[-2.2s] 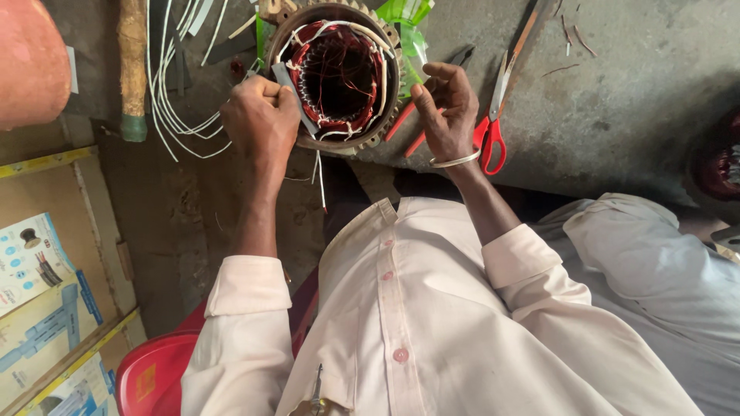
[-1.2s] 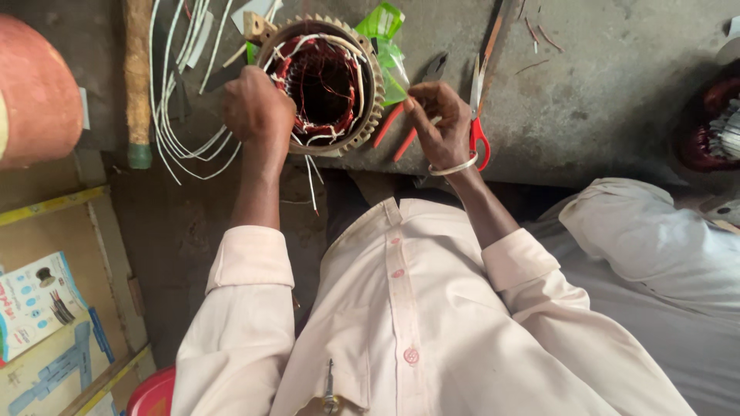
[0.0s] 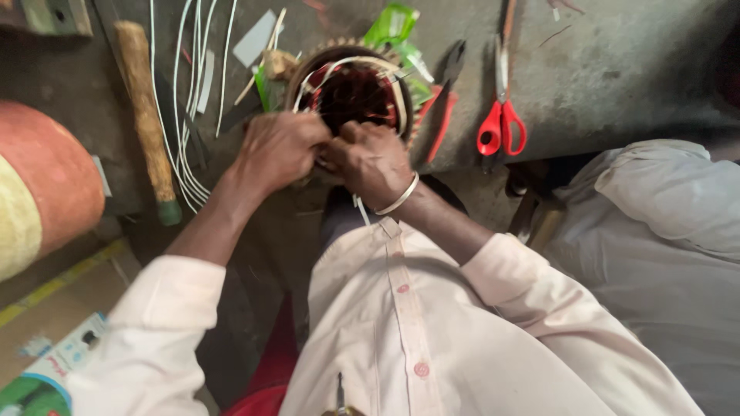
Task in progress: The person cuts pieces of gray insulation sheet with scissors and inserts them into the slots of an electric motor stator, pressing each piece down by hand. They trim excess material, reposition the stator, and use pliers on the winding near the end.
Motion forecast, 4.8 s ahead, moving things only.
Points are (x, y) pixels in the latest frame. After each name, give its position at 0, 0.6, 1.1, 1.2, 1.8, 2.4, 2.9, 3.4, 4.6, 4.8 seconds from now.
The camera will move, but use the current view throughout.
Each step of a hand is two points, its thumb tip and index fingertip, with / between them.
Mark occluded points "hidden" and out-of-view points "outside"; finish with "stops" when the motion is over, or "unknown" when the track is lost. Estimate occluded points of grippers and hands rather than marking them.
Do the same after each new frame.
electric motor stator with copper windings: (349, 106) (357, 111) (353, 114) (351, 111) (351, 108) (343, 124) (344, 128) (346, 125) (348, 116) (347, 119)
left hand: (315, 141)/(324, 140) (328, 195)/(340, 150) (309, 204)/(326, 182) (301, 202)/(323, 183) (283, 218)/(307, 201) (289, 227)/(313, 213) (289, 233)/(315, 219) (291, 231)/(313, 218) (312, 217)/(317, 198) (315, 220)/(313, 203)
right hand: (328, 170)/(329, 156) (352, 189)/(358, 166) (356, 189)/(357, 175) (366, 172)/(371, 158) (370, 181)/(384, 163) (338, 214)/(337, 187) (344, 218)/(343, 196) (334, 211)/(344, 195) (359, 221)/(357, 225) (363, 214)/(362, 210)

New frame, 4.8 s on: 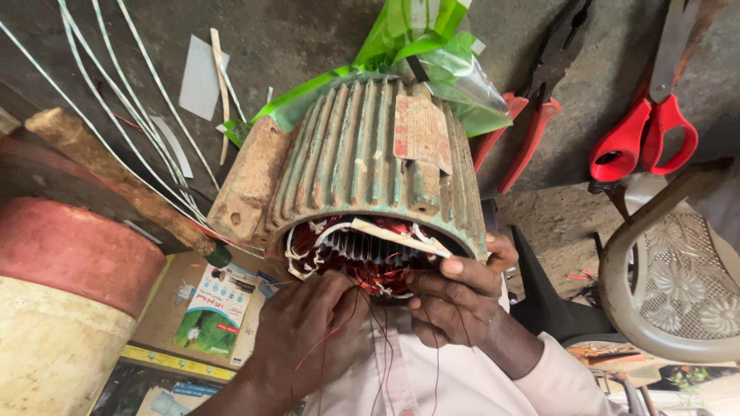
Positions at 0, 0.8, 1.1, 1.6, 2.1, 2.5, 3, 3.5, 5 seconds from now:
electric motor stator with copper windings: (372, 187) (367, 193) (367, 187) (371, 186) (370, 184) (362, 189) (359, 194) (370, 177) (388, 162)
left hand: (360, 304)/(353, 288) (340, 321)/(346, 307) (321, 299)/(332, 281) (324, 298)/(342, 281) (337, 302)/(343, 280) (318, 303)/(332, 280) (322, 297)/(330, 279) (331, 253)/(334, 251) (357, 217)/(349, 209)
right hand: (417, 298)/(416, 282) (400, 300)/(396, 296) (385, 300)/(381, 303) (370, 299)/(371, 299) (382, 297)/(389, 300) (362, 329)/(374, 290) (358, 332)/(372, 292) (343, 305)/(382, 252) (416, 203)/(415, 196)

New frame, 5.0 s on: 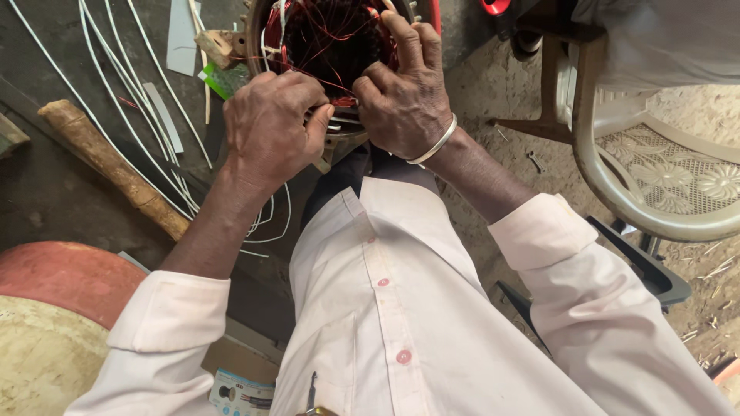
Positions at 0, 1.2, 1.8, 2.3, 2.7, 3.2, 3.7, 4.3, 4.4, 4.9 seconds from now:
left hand: (329, 112)/(320, 105) (324, 114)/(322, 111) (321, 124)/(321, 116) (325, 133)/(324, 116) (321, 124)/(321, 114) (319, 107)/(314, 103) (314, 108)/(318, 105) (311, 110)/(321, 106) (313, 107)/(325, 102) (317, 131)/(327, 115)
right hand: (375, 96)/(372, 90) (354, 105)/(356, 95) (353, 110)/(350, 94) (355, 122)/(341, 104) (352, 144)/(350, 135) (349, 116)/(356, 105) (347, 130)/(355, 122) (358, 108)/(357, 105) (356, 107)/(354, 104) (360, 105)/(369, 101)

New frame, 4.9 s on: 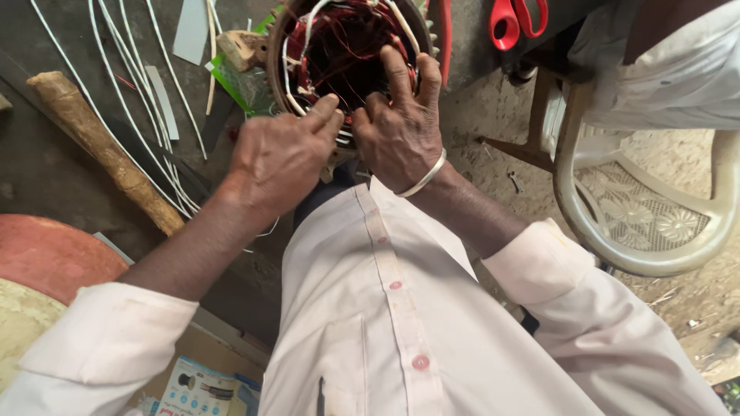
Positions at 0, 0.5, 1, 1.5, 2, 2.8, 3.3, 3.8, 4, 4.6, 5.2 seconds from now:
electric motor stator with copper windings: (350, 55) (357, 47) (354, 52) (332, 74) (327, 79) (326, 75) (347, 51) (345, 50) (345, 50) (345, 50) (345, 61)
flat dark blade: hidden hidden hidden hidden hidden hidden hidden hidden hidden (389, 157) outside
green plastic bag: (237, 83) (237, 83) (237, 83) (237, 83) (237, 83) (237, 83) (237, 83) (237, 83) (237, 83) (237, 83) outside
left hand: (321, 140)/(333, 126) (279, 190)/(277, 175) (293, 157)/(269, 126) (297, 139)/(273, 123) (304, 156)/(266, 145) (323, 161)/(269, 138) (297, 129)/(282, 116) (235, 91)/(211, 72) (234, 84)/(228, 57) (378, 158)/(365, 150) (249, 78)/(258, 75)
right hand: (365, 119)/(374, 117) (372, 106)/(376, 97) (433, 149)/(445, 104) (347, 146)/(409, 34) (347, 166)/(378, 61) (344, 158)/(382, 52) (366, 118)/outside (491, 128)/(503, 98) (492, 149)/(498, 126) (388, 171)/(390, 161) outside

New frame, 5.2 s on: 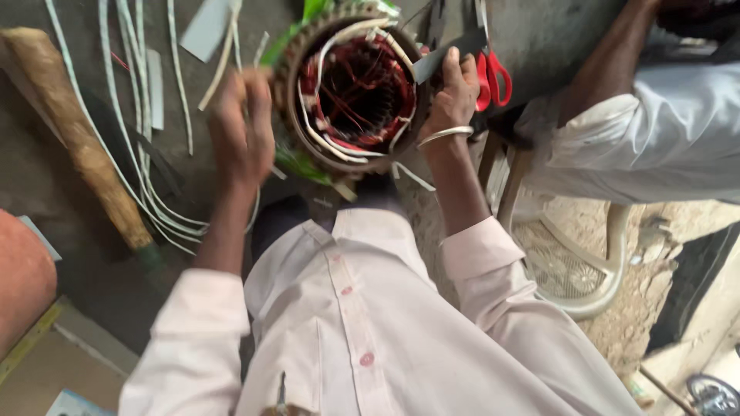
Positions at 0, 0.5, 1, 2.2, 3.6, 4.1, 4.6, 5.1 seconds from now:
electric motor stator with copper windings: (353, 90) (320, 94) (320, 94) (320, 94) (319, 82) (332, 78) (334, 83) (342, 78)
flat dark blade: (449, 54) (447, 68) (397, 94) hidden hidden hidden hidden hidden
green plastic bag: (303, 21) outside stops
left hand: (259, 85)/(264, 85) (332, 183)/(320, 162) (349, 107)/(340, 107) (351, 101)/(343, 98) (341, 28)/(345, 22) (358, 15)/(363, 8) unknown
right hand: (456, 47)/(445, 53) (440, 81)/(447, 64) (392, 109)/(405, 102) (368, 86)/(373, 82) (373, 51)/(370, 40) (334, 25)/outside (372, 48)/(417, 38) (399, 55)/(427, 23)

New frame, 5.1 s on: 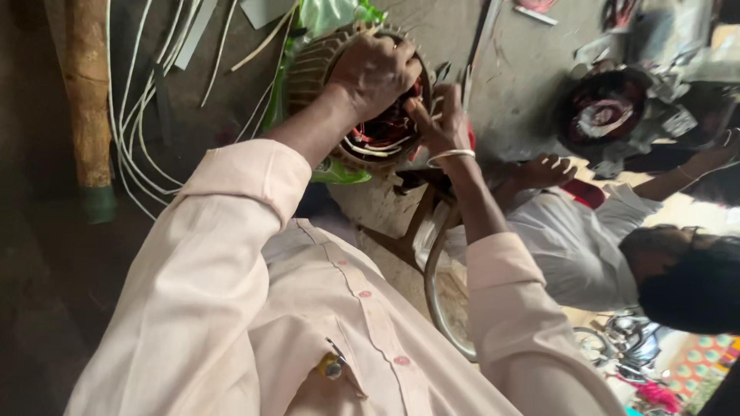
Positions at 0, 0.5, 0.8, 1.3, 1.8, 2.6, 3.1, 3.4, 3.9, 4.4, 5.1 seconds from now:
electric motor stator with copper windings: (364, 98) (366, 102) (375, 102) (377, 100) (363, 98) (360, 94) (360, 94) (360, 94) (372, 100) (385, 102) (374, 94)
green plastic bag: (330, 16) (330, 16) (330, 16) (330, 16) (330, 16) (330, 16) (330, 16) (330, 16) (371, 14) (416, 47) (415, 40)
left hand: (407, 73)/(402, 64) (438, 87)/(430, 80) (452, 98)/(449, 79) (454, 85)/(450, 69) (355, 99)/(376, 87) (339, 125)/(322, 95) (281, 170)/(282, 159) (273, 148)/(209, 109) (293, 59)/(272, 29) outside (278, 91)/(271, 108)
right hand: (408, 99)/(434, 84) (441, 127)/(453, 104) (452, 135)/(464, 116) (453, 106)/(458, 89) (413, 105)/(427, 91) (514, 51)/(493, 37) (503, 122)/(500, 120) (437, 99)/(425, 85) (411, 89)/(407, 59) (393, 154)/(415, 113) (372, 163)/(415, 101)

